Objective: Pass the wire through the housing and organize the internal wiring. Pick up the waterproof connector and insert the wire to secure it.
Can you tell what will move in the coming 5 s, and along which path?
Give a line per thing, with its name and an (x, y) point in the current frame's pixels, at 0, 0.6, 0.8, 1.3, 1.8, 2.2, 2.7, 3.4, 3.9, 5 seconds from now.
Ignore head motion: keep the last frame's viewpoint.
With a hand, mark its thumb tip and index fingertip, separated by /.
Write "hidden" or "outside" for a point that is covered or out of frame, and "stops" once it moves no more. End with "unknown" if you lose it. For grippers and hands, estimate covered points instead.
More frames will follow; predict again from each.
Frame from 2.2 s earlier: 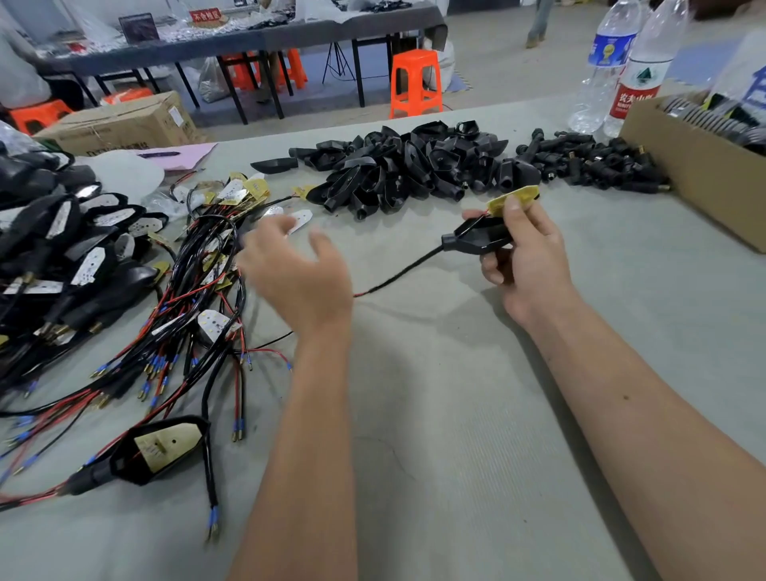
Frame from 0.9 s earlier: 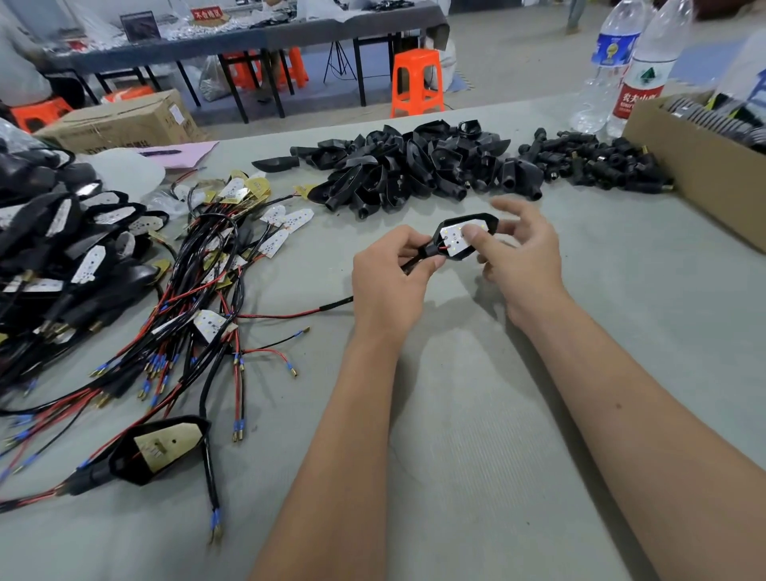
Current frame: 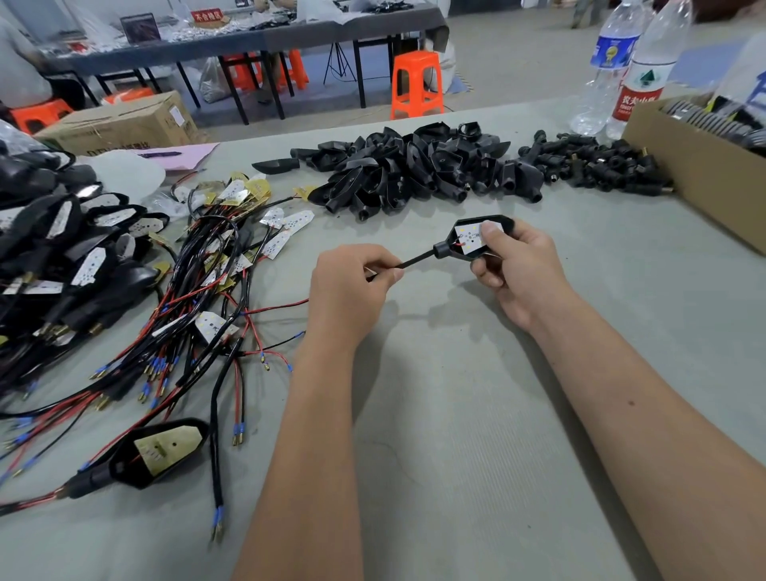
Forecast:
black plastic mirror housing: (476, 237) (543, 224) (530, 231) (508, 311) (506, 353) (518, 366) (497, 423) (501, 431) (497, 442) (493, 441)
LED board with red and black cable: (473, 237) (538, 224) (527, 232) (510, 314) (500, 370) (511, 383) (491, 444) (497, 454) (485, 463) (473, 457)
black cylindrical waterproof connector: hidden hidden hidden hidden hidden hidden (490, 218) (477, 239) (469, 241) (495, 227)
left hand: (396, 271)/(401, 269) (346, 257)/(340, 278) (320, 229)/(323, 242) (381, 196)/(394, 198) (460, 195)/(474, 203) (489, 209)/(494, 219) (453, 238)/(455, 250) (442, 253)/(443, 262) (435, 254)/(445, 245) (445, 267)/(443, 264)
right hand: (482, 228)/(475, 232) (550, 218)/(547, 220) (537, 224)/(534, 227) (502, 313)/(539, 317) (581, 194)/(573, 186) (619, 196)/(624, 183) (498, 204)/(492, 212) (490, 227)/(483, 231) (482, 226)/(482, 227) (517, 217)/(501, 211)

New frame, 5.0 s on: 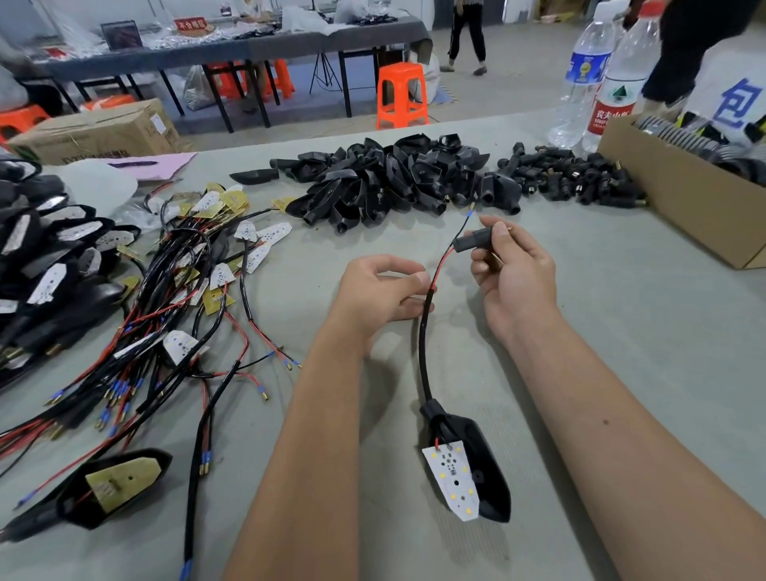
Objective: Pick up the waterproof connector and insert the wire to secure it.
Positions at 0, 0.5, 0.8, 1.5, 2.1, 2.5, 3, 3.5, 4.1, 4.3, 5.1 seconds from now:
black plastic mirror housing: (473, 461) (476, 459) (480, 489) (494, 526) (544, 488) (532, 480) (532, 478) (533, 479) (527, 471) stops
LED board with red and black cable: (452, 479) (458, 475) (467, 507) (489, 533) (554, 491) (535, 477) (534, 477) (537, 479) (528, 470) (526, 467) (531, 473)
black cylindrical waterproof connector: (473, 241) (455, 251) (429, 275) (440, 267) (460, 253) (464, 249) (467, 248) (471, 245) (476, 243) (478, 246) (470, 245)
left hand: (423, 282)/(421, 278) (429, 279)/(426, 264) (428, 256)/(416, 243) (398, 279)/(404, 267) (423, 274)/(423, 275) (430, 259)/(434, 263) (436, 260)/(440, 266) (444, 252)/(445, 254) (424, 258)/(428, 264) (431, 255)/(433, 261) (434, 248)/(442, 251)
right hand: (494, 231)/(479, 224) (475, 230)/(452, 241) (444, 245)/(432, 273) (455, 243)/(436, 261) (479, 236)/(455, 248) (489, 232)/(464, 241) (491, 228)/(467, 239) (493, 225)/(466, 237) (502, 221)/(476, 230) (504, 224)/(478, 235) (495, 229)/(468, 236)

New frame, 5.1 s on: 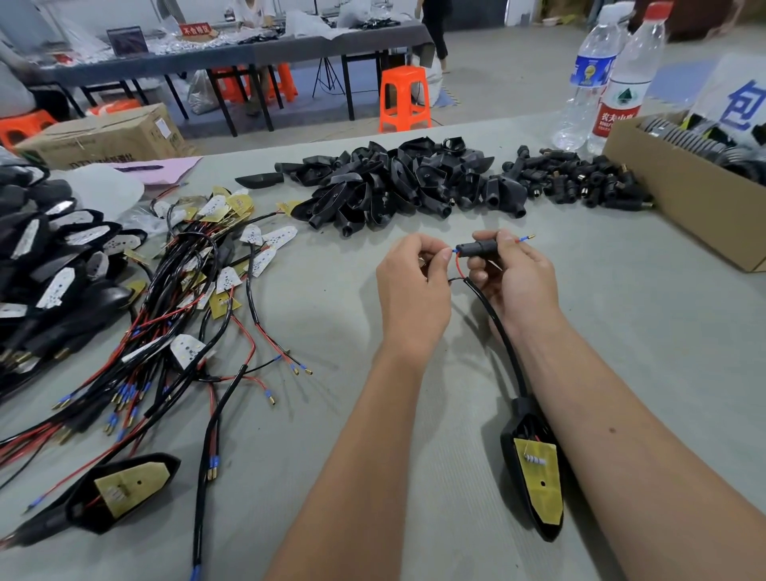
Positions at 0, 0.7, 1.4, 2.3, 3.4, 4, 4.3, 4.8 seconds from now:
black plastic mirror housing: (534, 472) (535, 472) (532, 473) (534, 477) (523, 463) (518, 458) (517, 454) (437, 460)
LED board with red and black cable: (540, 478) (541, 481) (538, 480) (536, 480) (525, 463) (521, 460) (519, 453) (438, 463)
black cylindrical waterproof connector: (476, 248) (483, 247) (470, 254) (473, 250) (466, 249) (485, 244) (494, 248) (489, 263)
left hand: (440, 251)/(448, 255) (441, 254)/(448, 259) (434, 263)/(442, 272) (444, 258)/(450, 270) (434, 266)/(434, 267) (470, 276)/(460, 267) (457, 292)/(474, 265) (490, 278)/(481, 277)
right hand: (501, 232)/(474, 239) (502, 236)/(475, 238) (497, 232)/(469, 242) (496, 226)/(473, 239) (488, 225)/(470, 237) (512, 223)/(489, 234) (517, 225)/(494, 239) (523, 218)/(493, 232)

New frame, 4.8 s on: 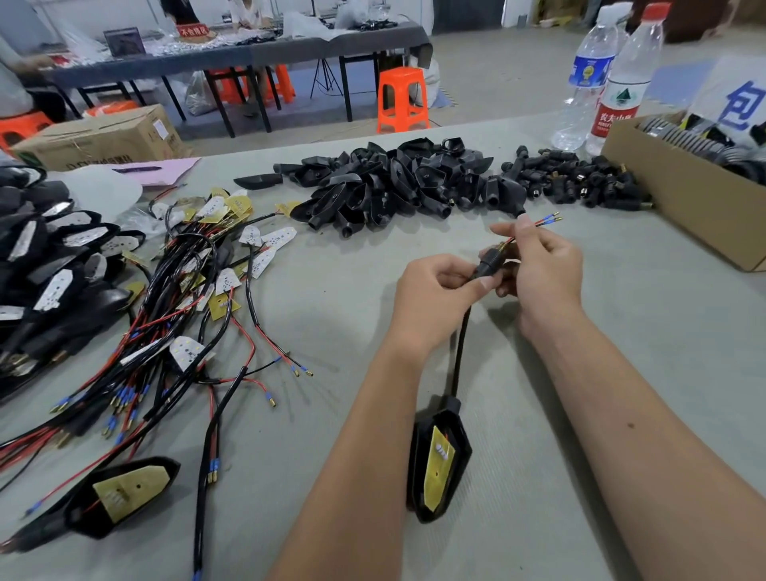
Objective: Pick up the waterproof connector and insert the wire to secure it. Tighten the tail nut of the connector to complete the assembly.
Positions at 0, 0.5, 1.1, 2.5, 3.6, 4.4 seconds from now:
black plastic mirror housing: (438, 461) (436, 468) (420, 455) (428, 446) (395, 390) (395, 384)
LED board with red and black cable: (439, 465) (448, 468) (428, 451) (437, 447) (399, 389) (406, 381)
black cylindrical waterproof connector: (490, 264) (513, 270) (517, 270) (478, 272) (467, 262) (459, 282)
left hand: (490, 279)/(481, 278) (487, 319)/(479, 310) (476, 310)/(478, 305) (469, 294)/(462, 291) (438, 291)/(442, 293) (453, 295)/(456, 318)
right hand: (523, 218)/(493, 232) (544, 222)/(515, 236) (553, 227)/(524, 240) (481, 232)/(474, 239) (505, 225)/(503, 235) (503, 238)/(510, 236)

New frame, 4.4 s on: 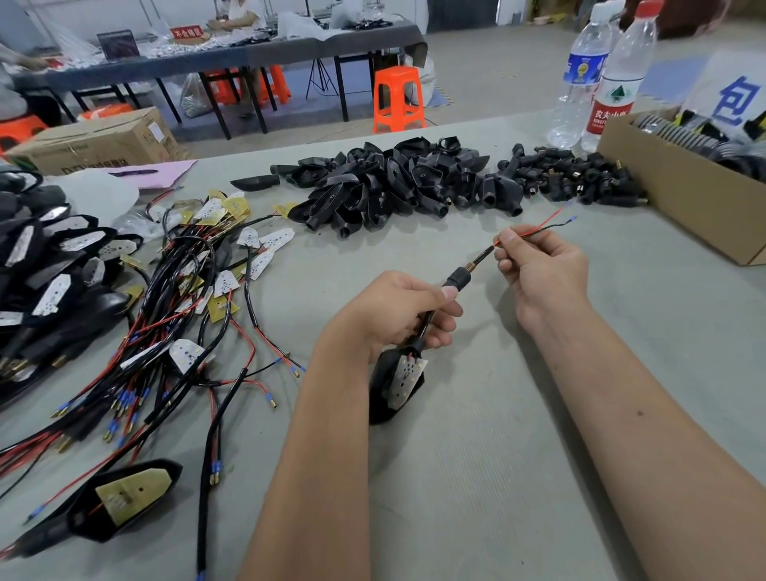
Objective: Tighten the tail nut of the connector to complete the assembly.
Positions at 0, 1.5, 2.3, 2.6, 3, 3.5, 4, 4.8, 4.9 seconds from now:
black plastic mirror housing: (395, 383) (400, 292) (398, 289) (399, 295) (392, 293) (404, 282) (404, 276) (422, 291) (420, 294)
LED board with red and black cable: (406, 380) (409, 303) (399, 297) (394, 310) (387, 312) (404, 290) (416, 282) (415, 280) (406, 279)
black cylindrical waterproof connector: (457, 280) (451, 259) (447, 252) (436, 263) (429, 266) (443, 258) (449, 260) (458, 270) (464, 269)
left hand: (452, 293)/(455, 316) (411, 292)/(413, 282) (415, 268)/(421, 281) (412, 272)/(418, 285) (387, 249)/(416, 281) (399, 277)/(413, 280) (410, 292)/(414, 272) (400, 286)/(410, 283) (389, 285)/(409, 281)
right hand: (501, 236)/(508, 234) (470, 235)/(471, 244) (463, 239)/(465, 239) (446, 252)/(447, 250) (440, 251)/(443, 249) (477, 234)/(465, 236) (482, 234)/(478, 242) (491, 244)/(480, 246) (493, 245)/(478, 244)

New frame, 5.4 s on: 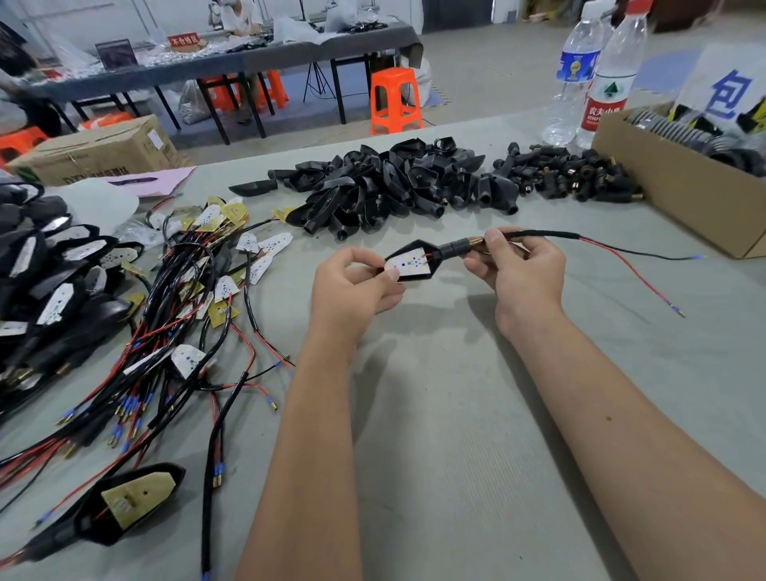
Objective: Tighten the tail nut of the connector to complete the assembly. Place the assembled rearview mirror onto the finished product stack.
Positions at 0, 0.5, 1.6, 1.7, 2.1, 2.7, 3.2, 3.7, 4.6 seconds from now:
black plastic mirror housing: (412, 261) (408, 269) (402, 274) (399, 273) (373, 268) (362, 243) (119, 248) (113, 279) (104, 329)
LED board with red and black cable: (408, 264) (408, 271) (400, 278) (398, 276) (372, 269) (354, 240) hidden hidden hidden
black cylindrical waterproof connector: (455, 249) (453, 253) (444, 259) (442, 257) (415, 266) (396, 266) (115, 297) (99, 324) (71, 371)
left hand: (389, 272)/(383, 267) (392, 275)/(394, 274) (385, 290)/(386, 282) (381, 287)/(383, 279) (355, 266)/(359, 267) (345, 235)/(375, 251) (100, 351)/(105, 340) (101, 350)/(114, 331) (202, 309)/(199, 310)
right hand: (489, 234)/(489, 238) (489, 233)/(489, 238) (474, 239)/(463, 254) (471, 240)/(459, 256) (441, 247)/(441, 238) (391, 269)/(393, 275) (99, 288)/(120, 300) (138, 320)/(126, 322) (185, 283)/(190, 299)

